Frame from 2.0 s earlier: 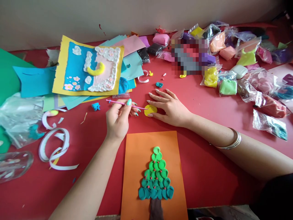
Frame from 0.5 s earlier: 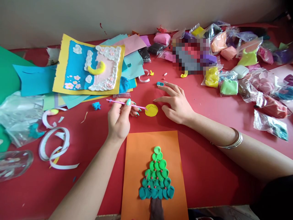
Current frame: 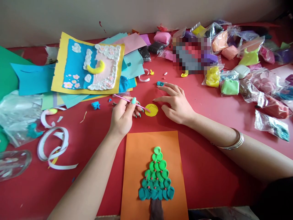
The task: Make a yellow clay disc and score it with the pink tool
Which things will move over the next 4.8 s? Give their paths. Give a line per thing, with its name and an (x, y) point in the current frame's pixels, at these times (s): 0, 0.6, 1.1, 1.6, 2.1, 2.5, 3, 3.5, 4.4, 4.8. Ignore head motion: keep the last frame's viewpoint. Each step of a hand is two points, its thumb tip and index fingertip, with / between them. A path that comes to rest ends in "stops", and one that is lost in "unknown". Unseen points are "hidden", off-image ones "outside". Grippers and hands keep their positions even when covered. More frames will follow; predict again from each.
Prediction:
left hand: (138, 98)/(137, 104) (140, 97)/(138, 103) (140, 97)/(138, 103) (141, 97)/(138, 102) (141, 97)/(139, 103) (141, 97)/(139, 103) (141, 98)/(139, 104) (140, 98)/(138, 104) (133, 94)/(133, 101) (133, 96)/(135, 103)
right hand: (163, 105)/(152, 103) (164, 105)/(152, 103) (163, 104)/(153, 103) (164, 104)/(151, 102) (164, 104)/(152, 102) (164, 104)/(152, 102) (164, 105)/(153, 102) (164, 105)/(152, 101) (163, 105)/(152, 101) (152, 116)/(146, 106)

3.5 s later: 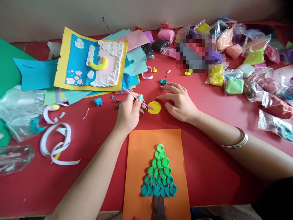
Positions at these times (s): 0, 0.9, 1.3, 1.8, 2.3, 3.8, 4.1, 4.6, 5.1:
pink sculpting tool: (138, 99) (133, 98) (135, 99) (137, 111) (139, 114) (142, 114) (141, 113) stops
left hand: (144, 95)/(142, 101) (137, 91)/(137, 98) (137, 93)/(138, 100) (144, 106)/(140, 111) (146, 109)/(143, 115) (149, 109)/(148, 112) (148, 108)/(147, 112) (147, 108)/(146, 111) (146, 107)/(144, 110)
right hand: (167, 103)/(155, 99) (167, 103)/(155, 99) (155, 114)/(149, 103) stops

